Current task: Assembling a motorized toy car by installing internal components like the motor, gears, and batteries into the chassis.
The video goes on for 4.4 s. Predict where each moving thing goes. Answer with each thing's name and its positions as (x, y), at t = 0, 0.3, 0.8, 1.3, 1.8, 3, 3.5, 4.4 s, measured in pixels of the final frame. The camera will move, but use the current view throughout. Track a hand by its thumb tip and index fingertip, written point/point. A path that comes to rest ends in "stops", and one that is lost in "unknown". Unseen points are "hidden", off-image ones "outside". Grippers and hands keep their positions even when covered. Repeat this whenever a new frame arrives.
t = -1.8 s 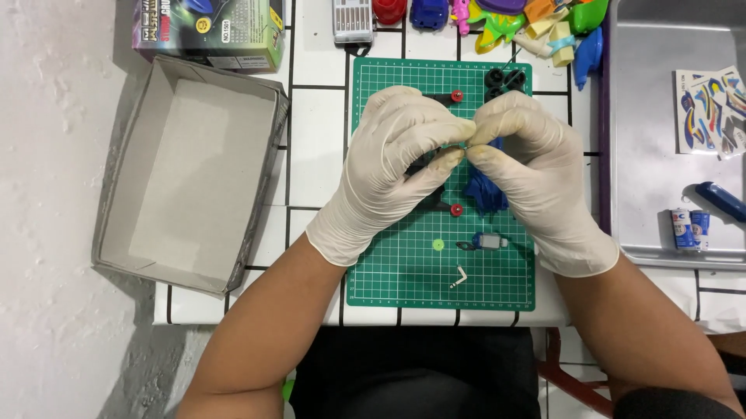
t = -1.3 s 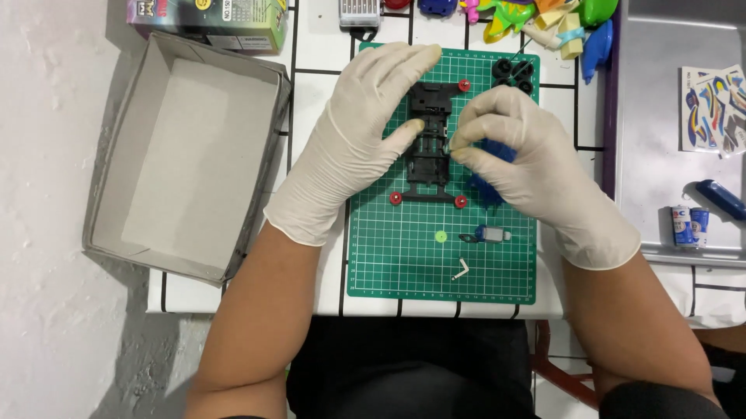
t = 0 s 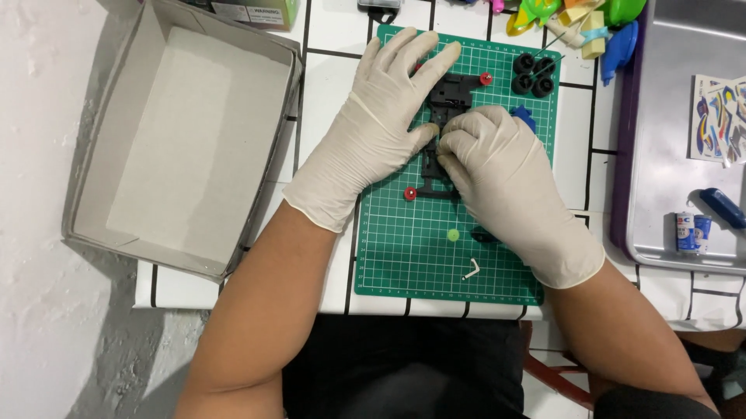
right hand: (442, 148)/(446, 142) (444, 147)/(443, 143) (442, 143)/(446, 151) (457, 142)/(447, 137) (444, 153)/(445, 134) (450, 147)/(445, 144) (442, 154)/(445, 143) (443, 152)/(442, 145)

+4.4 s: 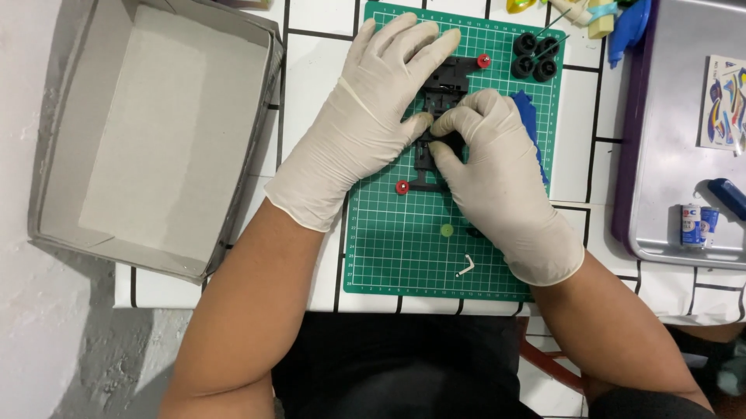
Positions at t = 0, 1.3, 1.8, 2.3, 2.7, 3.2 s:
left hand: (423, 116)/(455, 37) (462, 80)/(467, 38) unknown
right hand: (435, 143)/(435, 135) (528, 109)/(544, 130) (538, 119)/(553, 148) (548, 104)/(566, 140) (491, 143)/(485, 104) (462, 166)/(459, 118)

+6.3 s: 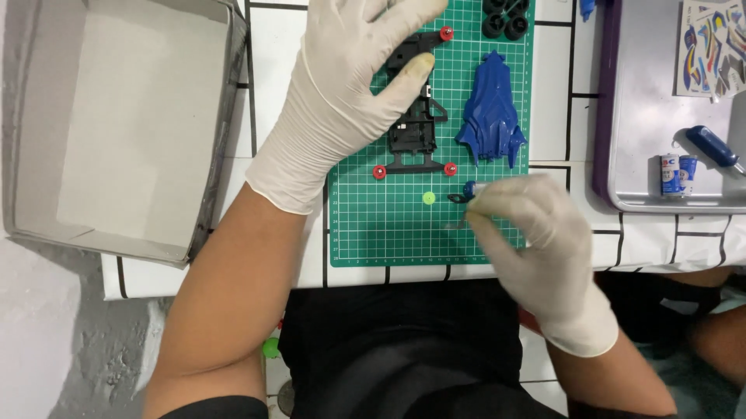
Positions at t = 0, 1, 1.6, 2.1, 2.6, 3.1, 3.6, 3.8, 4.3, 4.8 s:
L-shaped metal contact strip: (459, 223) hidden hidden hidden (484, 59) (484, 63) (486, 41) (476, 55) (458, 72) hidden
left hand: (432, 46)/(447, 8) (480, 67)/(473, 67) (485, 68)/(480, 67) (484, 69)/(483, 62) (472, 59)/(467, 75) (476, 68)/(487, 39) (478, 56)/(480, 54) (472, 59)/(474, 53) (446, 47)/(469, 15) (404, 76)/(414, 20)
right hand: (472, 206)/(474, 204) (491, 55)/(501, 62) (493, 57)/(500, 72) (496, 54)/(502, 77) (491, 53)/(500, 54) (495, 60)/(502, 62) (517, 55)/(509, 40) (480, 64)/(492, 59) (470, 72)/(478, 80) (433, 122)/(438, 127)

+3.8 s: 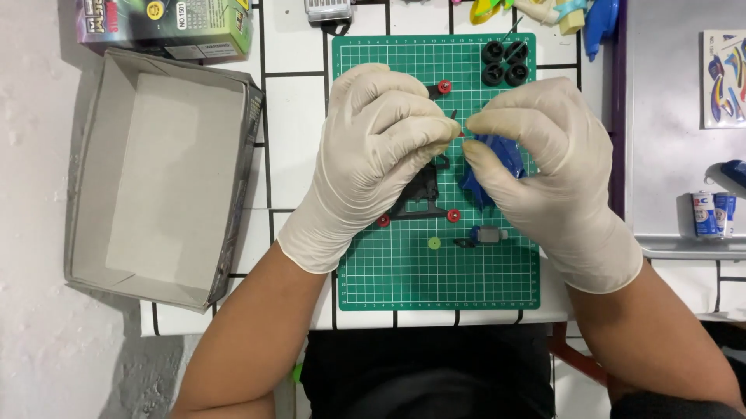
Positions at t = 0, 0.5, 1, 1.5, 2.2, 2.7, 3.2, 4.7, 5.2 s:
black toy car chassis with red rollers: (420, 180) (420, 180) (409, 154) (410, 157) (410, 157) (411, 158) (410, 159) (418, 156) (418, 155)
L-shaped metal contact strip: (456, 126) (451, 133) hidden hidden hidden hidden hidden (420, 184) (419, 185)
left hand: (450, 133)/(453, 125) (427, 120)/(445, 92) (407, 128)/(412, 80) (405, 129)/(412, 87) (405, 129)/(412, 83) (402, 129)/(411, 87) (399, 125)/(411, 88) (409, 130)/(415, 85) (408, 131)/(417, 84)
right hand: (470, 125)/(478, 123) (461, 131)/(467, 141) (433, 173)/(437, 178) (423, 166)/(428, 176) (416, 165)/(424, 172) (411, 179)/(416, 181) (412, 172)/(416, 178) (435, 169)/(420, 157) (439, 173)/(420, 162)

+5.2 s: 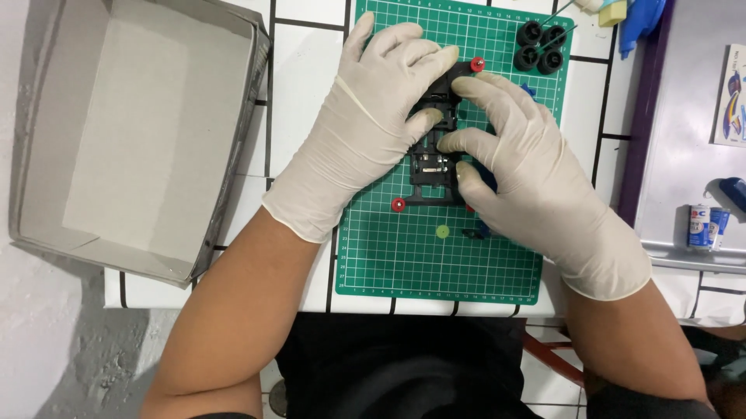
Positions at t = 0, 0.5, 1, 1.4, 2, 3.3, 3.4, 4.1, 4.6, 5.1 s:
black wheel on metal axle: (527, 58) (527, 58) (527, 58) (527, 58) (527, 58) (527, 58) (527, 58) (527, 58) (520, 79) (499, 127)
left hand: (432, 109)/(452, 58) (435, 33)/outside (413, 26)/outside (416, 39)/(429, 1) (430, 99)/(450, 28) (445, 114)/(463, 45) (445, 117)/(460, 50) (444, 121)/(460, 64) (451, 75)/(456, 13) (522, 169)/(518, 105)
right hand: (464, 160)/(446, 145) (565, 88)/(564, 43) (634, 61)/(665, 0) (635, 74)/outside (636, 67)/outside (602, 96)/(626, 39) (594, 95)/(613, 39) (531, 102)/(547, 40) (565, 108)/(592, 40) (546, 156)/(578, 93)

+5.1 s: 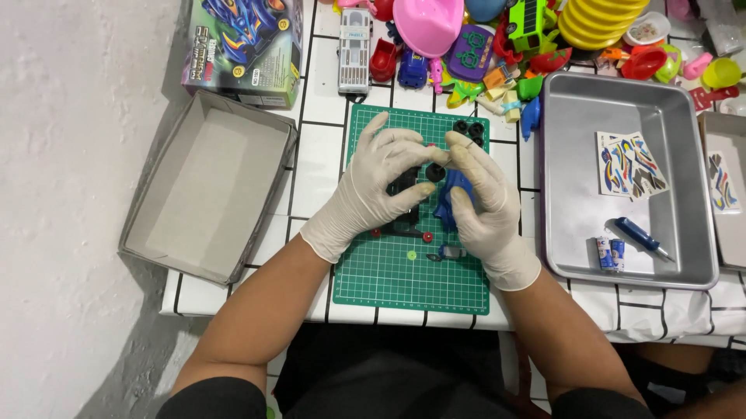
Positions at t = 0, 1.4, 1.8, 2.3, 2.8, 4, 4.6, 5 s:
black toy car chassis with red rollers: (404, 192) (404, 192) (404, 192) (404, 192) (404, 192) (390, 178) (397, 172) (396, 170)
L-shaped metal contact strip: (402, 210) (402, 210) (402, 210) (402, 210) (402, 210) (396, 196) (411, 177) (408, 175)
black wheel on metal axle: (435, 172) (410, 151) (418, 158) (418, 155) (433, 147) (446, 149) (448, 153) (449, 154)
left hand: (443, 191)/(438, 157) (428, 162)/(419, 136) (434, 168)/(427, 141) (430, 166)/(427, 135) (420, 160)/(422, 128) (379, 149)/(389, 135) (370, 157)/(362, 136) (380, 164)/(385, 129)
right hand: (453, 182)/(456, 147) (472, 169)/(480, 174) (471, 164)/(490, 173) (465, 161)/(479, 167) (470, 158)/(482, 167) (487, 152)/(494, 158) stops

